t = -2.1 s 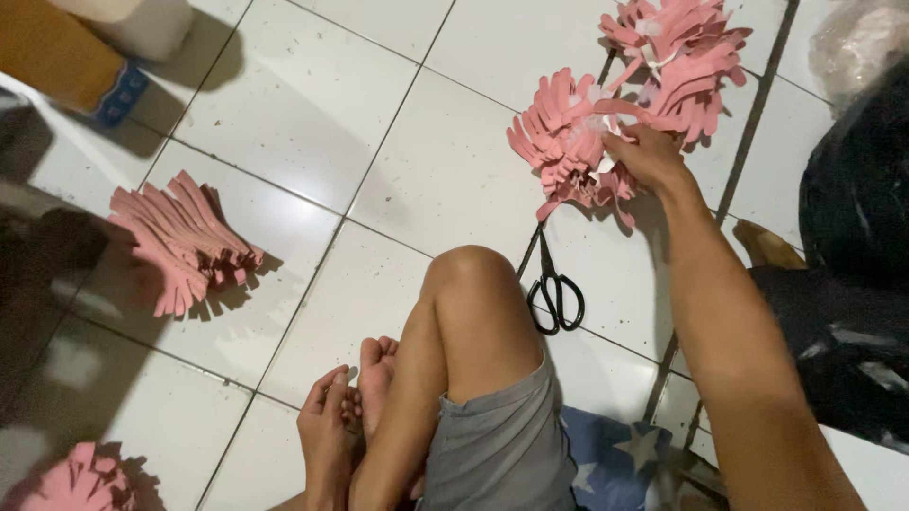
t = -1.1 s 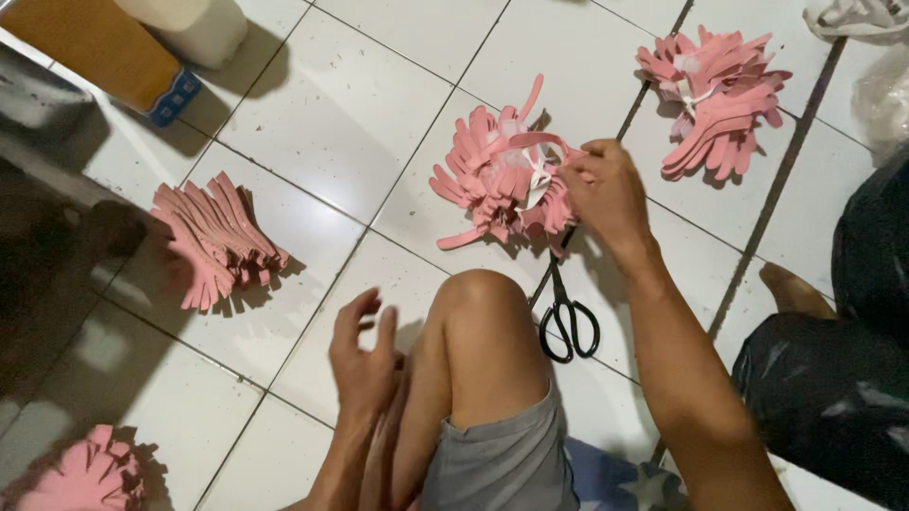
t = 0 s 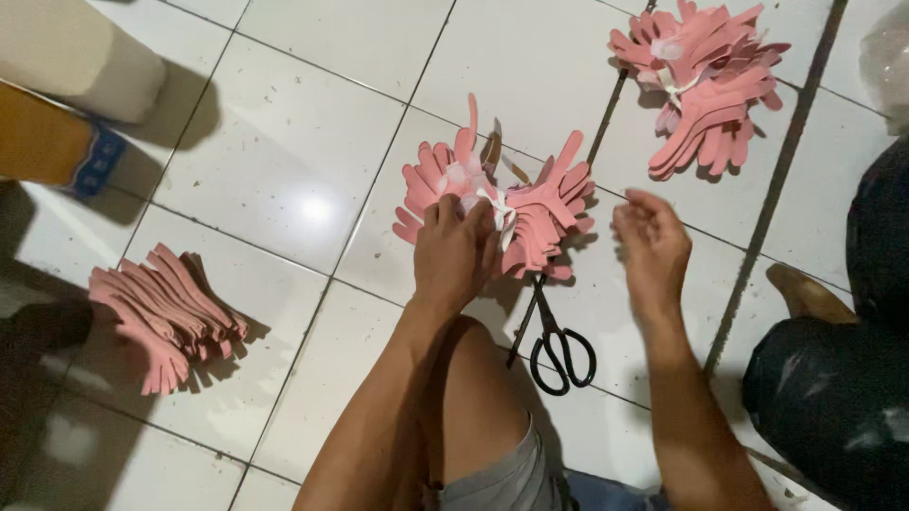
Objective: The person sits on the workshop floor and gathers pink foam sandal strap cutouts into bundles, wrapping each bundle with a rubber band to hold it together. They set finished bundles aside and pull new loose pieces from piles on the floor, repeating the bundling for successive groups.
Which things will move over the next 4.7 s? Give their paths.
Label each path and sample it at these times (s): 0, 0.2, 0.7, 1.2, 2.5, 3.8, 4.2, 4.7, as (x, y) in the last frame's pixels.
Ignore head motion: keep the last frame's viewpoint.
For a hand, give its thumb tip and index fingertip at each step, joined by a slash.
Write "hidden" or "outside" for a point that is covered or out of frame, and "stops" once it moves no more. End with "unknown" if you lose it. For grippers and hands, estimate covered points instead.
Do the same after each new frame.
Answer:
bundle of pink foam strap cutouts: (500, 206) (510, 225) (491, 233) (511, 221) (515, 244) (423, 247) (433, 242) (434, 234)
black scissors: (555, 342) (555, 342) (555, 342) (558, 344) (583, 371) stops
white tie strip: (498, 210) (522, 237) (503, 217) (514, 216) hidden (422, 231) (431, 229) (442, 228)
left hand: (494, 238)/(488, 208) (500, 254)/(495, 232) (475, 318)/(467, 291) (486, 262)/(480, 242) (536, 252)/(535, 226) (424, 236)/(402, 200) (435, 236)/(419, 207) (440, 247)/(433, 237)
right hand: (614, 219)/(622, 201) (565, 276)/(564, 264) (529, 216)/(529, 200) (558, 361)/(582, 345) (544, 250)/(540, 221) (432, 225)/(425, 204) (454, 233)/(437, 207) (459, 222)/(454, 215)

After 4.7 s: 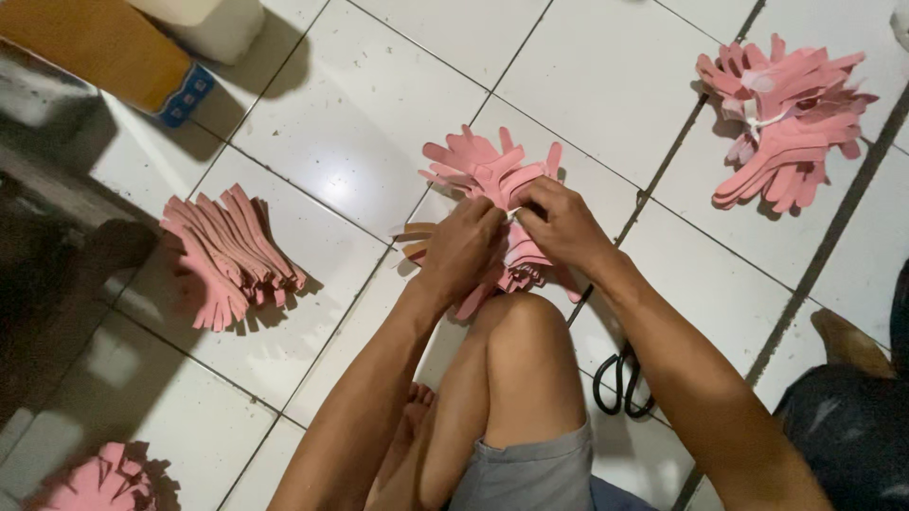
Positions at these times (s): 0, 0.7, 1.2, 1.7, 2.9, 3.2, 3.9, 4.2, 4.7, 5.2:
bundle of pink foam strap cutouts: (497, 220) (507, 219) (516, 220) (515, 222) (529, 226) (550, 220) (566, 253) stops
white tie strip: (511, 214) (508, 211) (510, 219) (509, 226) (521, 255) (536, 259) (560, 266) (547, 266) (540, 266) (537, 259)
left hand: (502, 233)/(498, 222) (487, 218)/(487, 213) (495, 231)/(492, 210) (492, 235)/(491, 224) (499, 200)/(476, 201) (512, 215)/(484, 207) (480, 191)/(474, 198) (491, 190)/(471, 202) (505, 218)/(478, 206) (495, 202)/(484, 203)
right hand: (522, 212)/(518, 205) (525, 209)/(517, 198) (538, 222)/(530, 202) (518, 230)/(516, 208) (535, 250)/(531, 242) (543, 268)/(554, 261) (582, 284)/(557, 289) (567, 286)/(555, 290) stops

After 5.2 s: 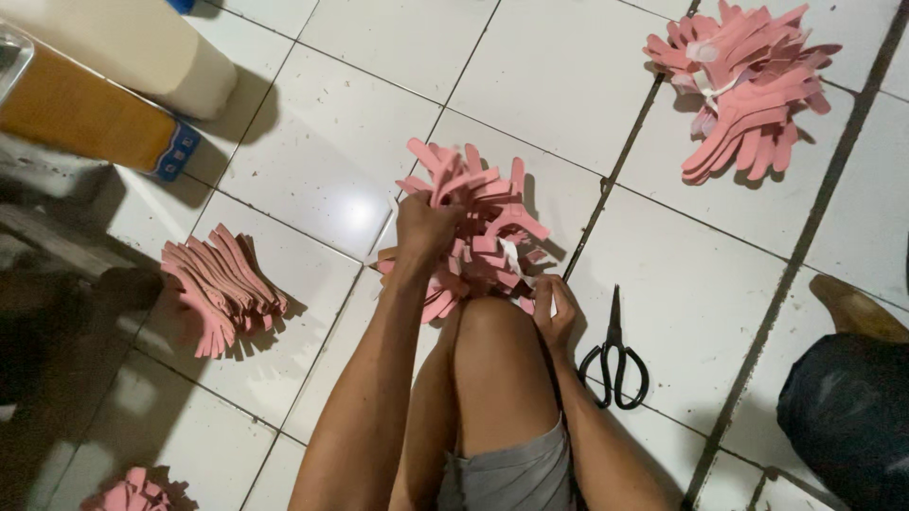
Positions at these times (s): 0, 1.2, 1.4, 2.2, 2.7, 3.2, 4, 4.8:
white tie strip: (514, 258) (512, 262) (513, 261) (513, 259) (515, 261) (511, 254) (530, 264) (531, 271)
small stack of pink foam straps: (447, 177) (427, 163) (409, 180) (376, 169) (466, 190) (445, 176) (452, 165) (491, 183)
left hand: (462, 208)/(455, 211) (436, 196)/(425, 194) (428, 201)/(430, 197) (383, 189)/(382, 196) (465, 217)/(456, 212) (454, 200)/(440, 208) (471, 200)/(441, 196) (500, 217)/(476, 202)
right hand: (546, 280)/(537, 284) (542, 281)/(537, 285) (542, 279)/(534, 284) (541, 279)/(535, 284) (541, 281)/(534, 286) (540, 282)/(533, 286) (578, 272)/(560, 276) (572, 269)/(557, 267)

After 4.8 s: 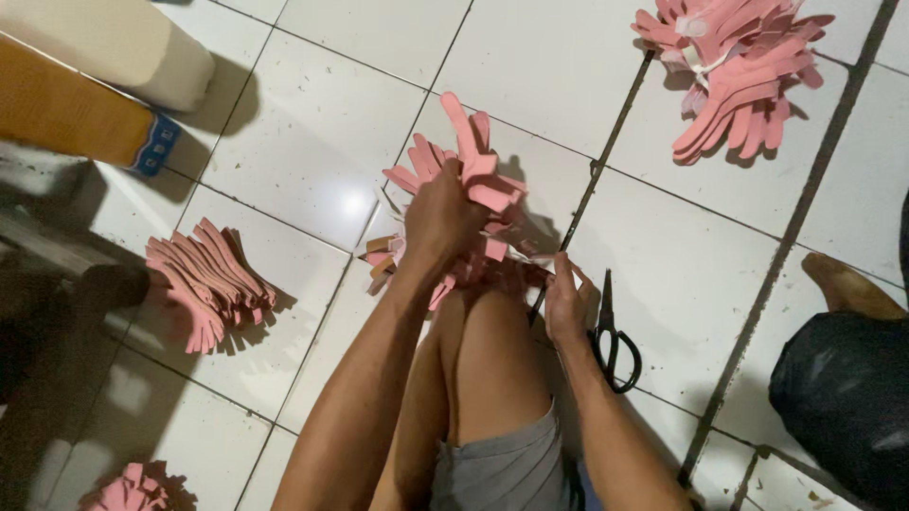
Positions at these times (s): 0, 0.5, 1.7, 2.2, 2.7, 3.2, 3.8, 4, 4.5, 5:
white tie strip: (523, 257) (510, 250) (514, 254) (512, 255) (511, 255) (516, 257) (523, 262) (527, 256) (551, 250) (544, 264)
small stack of pink foam straps: (477, 168) (460, 176) (421, 138) (437, 164) (391, 133) (275, 85) (282, 173) stops
left hand: (487, 203)/(464, 188) (459, 213)/(441, 208) (434, 160)/(424, 177) (452, 203)/(433, 190) (405, 166)/(402, 180) (288, 110)/(281, 116) (342, 183)/(317, 140) (405, 226)/(415, 210) (400, 228)/(407, 219) (402, 204)/(400, 198)
right hand: (564, 253)/(549, 252) (559, 253)/(536, 257) (558, 256)/(533, 259) (557, 257)/(533, 262) (557, 257)/(531, 261) (560, 261)/(536, 263) (570, 263)/(545, 267) (582, 258)/(554, 266) (609, 245)/(570, 247) (590, 254)/(555, 255)

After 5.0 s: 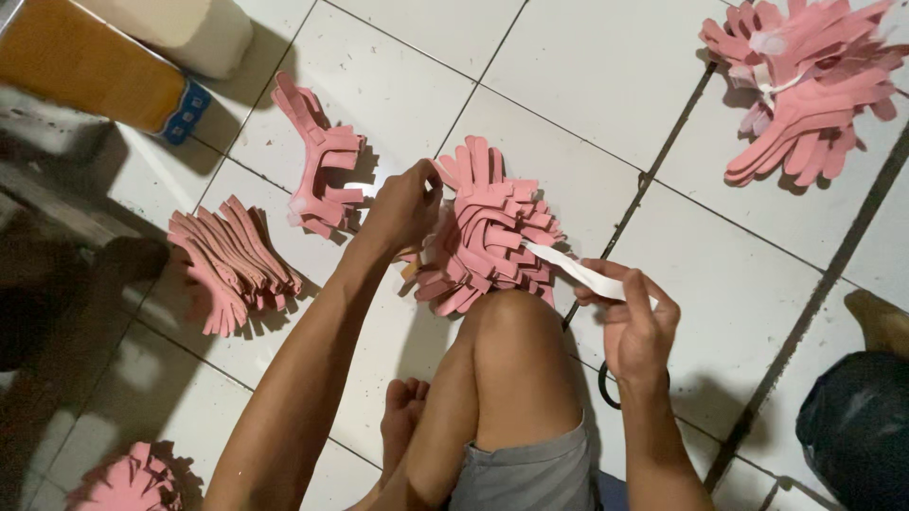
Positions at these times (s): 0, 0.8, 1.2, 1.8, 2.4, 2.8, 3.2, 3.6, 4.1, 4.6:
white tie strip: (585, 274) (576, 236) (569, 268) (556, 271) (545, 277) (542, 275) (541, 273) (541, 272) (568, 274) (568, 274)
small stack of pink foam straps: hidden hidden hidden hidden (473, 187) (463, 194) (428, 181) (418, 189) (476, 236) (462, 320)
left hand: (436, 196)/(434, 189) (457, 200)/(440, 177) (496, 228)/(467, 212) (489, 216)/(472, 231) (471, 210)/(467, 215) (450, 215)/(448, 222) (425, 199)/(434, 196) (428, 213)/(430, 211) (474, 282)/(475, 258) (463, 342)/(474, 342)
right hand: (637, 270)/(597, 266) (595, 220)/(581, 229) (605, 284)/(587, 293) (598, 294)/(581, 306) (572, 308)/(569, 314) (568, 308)/(567, 315) (570, 310)/(569, 316) (568, 312)/(568, 316) (596, 301)/(588, 281) (521, 280)/(515, 281)

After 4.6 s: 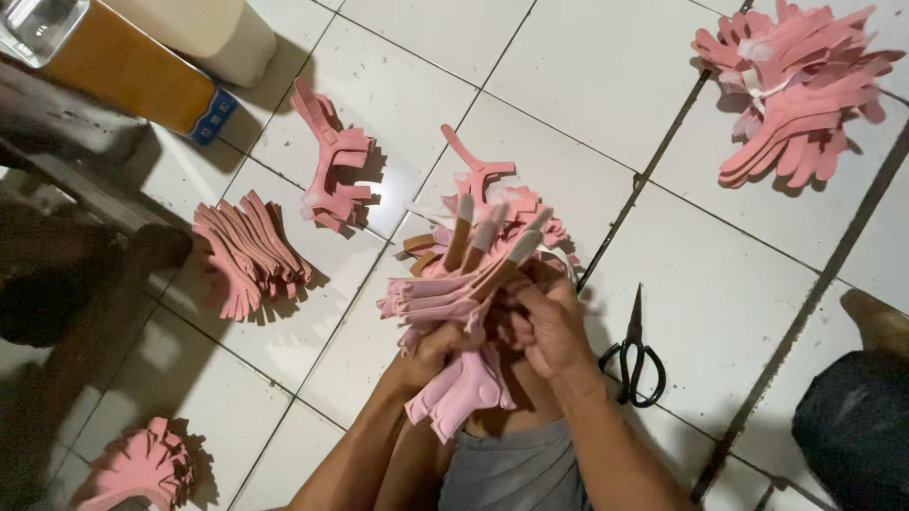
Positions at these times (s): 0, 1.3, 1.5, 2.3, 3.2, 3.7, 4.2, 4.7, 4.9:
bundle of pink foam strap cutouts: (511, 217) (511, 217) (511, 217) (511, 217) (498, 257) (504, 264) (526, 267) (534, 274) (537, 273)
small stack of pink foam straps: (462, 309) (481, 167) (476, 153) (544, 97) (535, 96) stops
left hand: (465, 335)/(476, 336) (494, 196)/(468, 191) (479, 191)/(458, 192) (545, 120)/(518, 92) (478, 204)/(469, 207) (471, 221)/(464, 220) (508, 254)/(491, 242) (473, 244)/(460, 229) (506, 257)/(493, 238)
right hand: (518, 272)/(513, 274) (594, 277)/(604, 262) (591, 277)/(599, 265) (592, 286)/(600, 271) (604, 241)/(590, 230) (612, 235)/(615, 220) (606, 224)/(602, 210) (625, 225)/(619, 214) (625, 225)/(619, 214)

